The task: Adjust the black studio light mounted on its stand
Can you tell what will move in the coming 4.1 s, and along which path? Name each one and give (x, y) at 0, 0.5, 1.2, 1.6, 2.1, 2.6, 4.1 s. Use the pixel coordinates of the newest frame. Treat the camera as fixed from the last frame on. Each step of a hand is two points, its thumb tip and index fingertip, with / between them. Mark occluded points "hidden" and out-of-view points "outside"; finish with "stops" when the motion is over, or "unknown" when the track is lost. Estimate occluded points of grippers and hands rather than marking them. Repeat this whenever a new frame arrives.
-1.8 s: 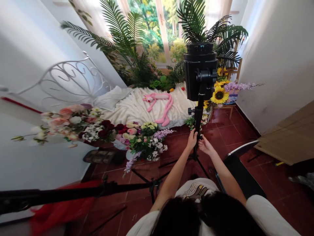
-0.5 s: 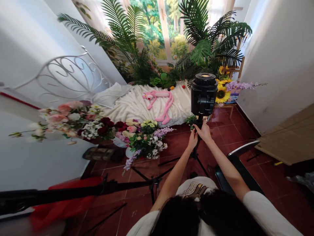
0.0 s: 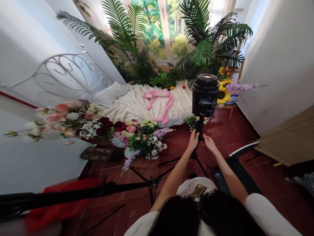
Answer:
black LED studio light on stand: (205, 98) (205, 98) (197, 131) stops
black dome reflector lamp on stand: (49, 198) (49, 198) (49, 198) outside outside outside outside
left hand: (198, 133)/(198, 129) (194, 134)/(195, 131) (119, 185)/(123, 179) (96, 203)/(96, 197) (94, 194)/(93, 189) stops
right hand: (203, 135)/(202, 139) (197, 143)/(196, 143) (136, 173)/(135, 175) (115, 178)/(114, 185) (99, 180)/(105, 179) (104, 182)/(100, 178) (96, 182)/(98, 179)

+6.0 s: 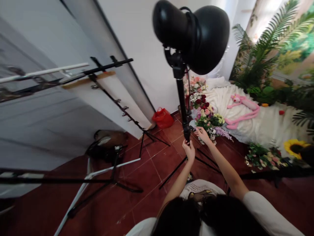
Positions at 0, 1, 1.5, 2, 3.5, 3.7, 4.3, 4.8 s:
black LED studio light on stand: (289, 174) outside outside outside outside outside hidden hidden
black dome reflector lamp on stand: (179, 75) (188, 117) (188, 117) (188, 117) (188, 117) (188, 117) (182, 71) (182, 69)
left hand: (190, 141)/(186, 139) (276, 174)/(278, 171) (275, 174)/(277, 170) (277, 174)/(278, 170) (243, 150)/(244, 148) (212, 137)/(213, 136) (185, 135)/(184, 132) (188, 132)/(186, 128)
right hand: (196, 129)/(196, 128) (279, 183)/(271, 181) (282, 177)/(293, 176) (300, 168)/(307, 166) (248, 159)/(250, 159) (222, 143)/(224, 143) (192, 130)/(192, 127) (193, 129)/(190, 127)

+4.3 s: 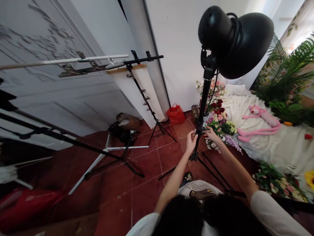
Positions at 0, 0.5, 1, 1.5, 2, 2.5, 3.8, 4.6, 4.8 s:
black dome reflector lamp on stand: (209, 73) (209, 72) (208, 73) (210, 63) (211, 62) (211, 63) (224, 124) stops
left hand: (197, 135)/(195, 132) (200, 133)/(199, 129) (199, 133)/(198, 129) (199, 131)/(200, 128) (200, 130)/(200, 128) (200, 131)/(200, 128) (299, 205)/(299, 205) (296, 204)/(294, 203) (293, 204)/(294, 201)
right hand: (204, 132)/(204, 129) (205, 131)/(202, 129) (198, 133)/(198, 127) (198, 113)/(198, 111) (205, 124)/(203, 122) (202, 126)/(204, 125) (288, 216)/(284, 213) outside outside

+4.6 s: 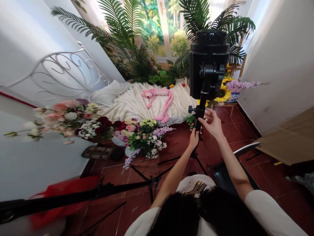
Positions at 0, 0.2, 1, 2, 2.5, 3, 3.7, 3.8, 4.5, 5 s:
black LED studio light on stand: (208, 69) (207, 76) (206, 98) (200, 107) stops
left hand: (198, 131)/(199, 129) (197, 132)/(197, 129) (197, 133)/(198, 129) (134, 163)/(139, 158) (88, 204)/(86, 199) (90, 196)/(94, 189) (89, 196)/(93, 188) (90, 196)/(92, 189) (100, 194)/(93, 191) (106, 198)/(100, 196)
right hand: (200, 120)/(204, 111) (193, 115)/(197, 109) (196, 129)/(198, 122) (158, 151)/(159, 153) (91, 184)/(101, 180) (99, 183)/(97, 180) (10, 232)/outside outside (72, 208)/(61, 197) (93, 182)/(98, 175)

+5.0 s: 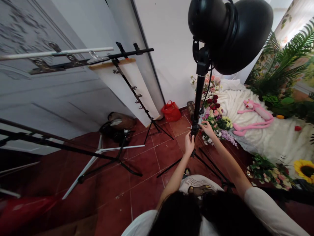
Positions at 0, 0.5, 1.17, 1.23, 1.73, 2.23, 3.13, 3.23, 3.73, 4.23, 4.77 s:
black LED studio light on stand: outside outside outside outside outside outside outside outside outside (294, 196) (294, 196)
black dome reflector lamp on stand: (202, 69) (207, 121) stops
left hand: (193, 136)/(192, 132) (215, 148)/(216, 146) (289, 200)/(289, 195) (289, 200)/(289, 195) (288, 200)/(289, 195) (285, 198)/(288, 192) (282, 193)/(283, 189) (283, 193)/(283, 189) (285, 194)/(286, 191) (250, 162)/(251, 162) (196, 136)/(199, 136)
right hand: (199, 124)/(201, 123) (218, 137)/(217, 139) (283, 207)/(280, 205) (283, 207)/(280, 204) (283, 202)/(281, 204) (289, 193)/(299, 196) outside (298, 211)/(296, 213) (279, 204)/(280, 209) (251, 171)/(253, 171) (203, 141)/(203, 141)

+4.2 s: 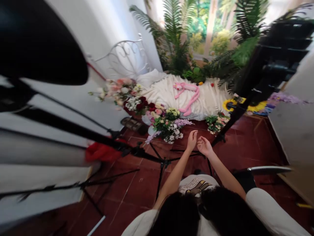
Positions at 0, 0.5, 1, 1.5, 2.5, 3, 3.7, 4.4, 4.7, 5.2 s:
black LED studio light on stand: (272, 66) (272, 66) (272, 66) (272, 66) (272, 66) (272, 66) (272, 66) (272, 66) (257, 69) (259, 69)
black dome reflector lamp on stand: (29, 110) (29, 110) (5, 95) (27, 91) outside (9, 70) (5, 78) (117, 145) stops
left hand: (196, 133)/(197, 131) (141, 156)/(145, 152) (132, 158)/(129, 155) (135, 155)/(130, 151) unknown
right hand: (201, 138)/(201, 137) (151, 153)/(150, 154) (136, 146)/(135, 145) (141, 143)/(135, 144) (97, 149)/(105, 143) (135, 143)/(135, 144) (147, 142)/(150, 143) (213, 142)/(211, 144) (226, 141)/(221, 144) (223, 139)/(223, 144)

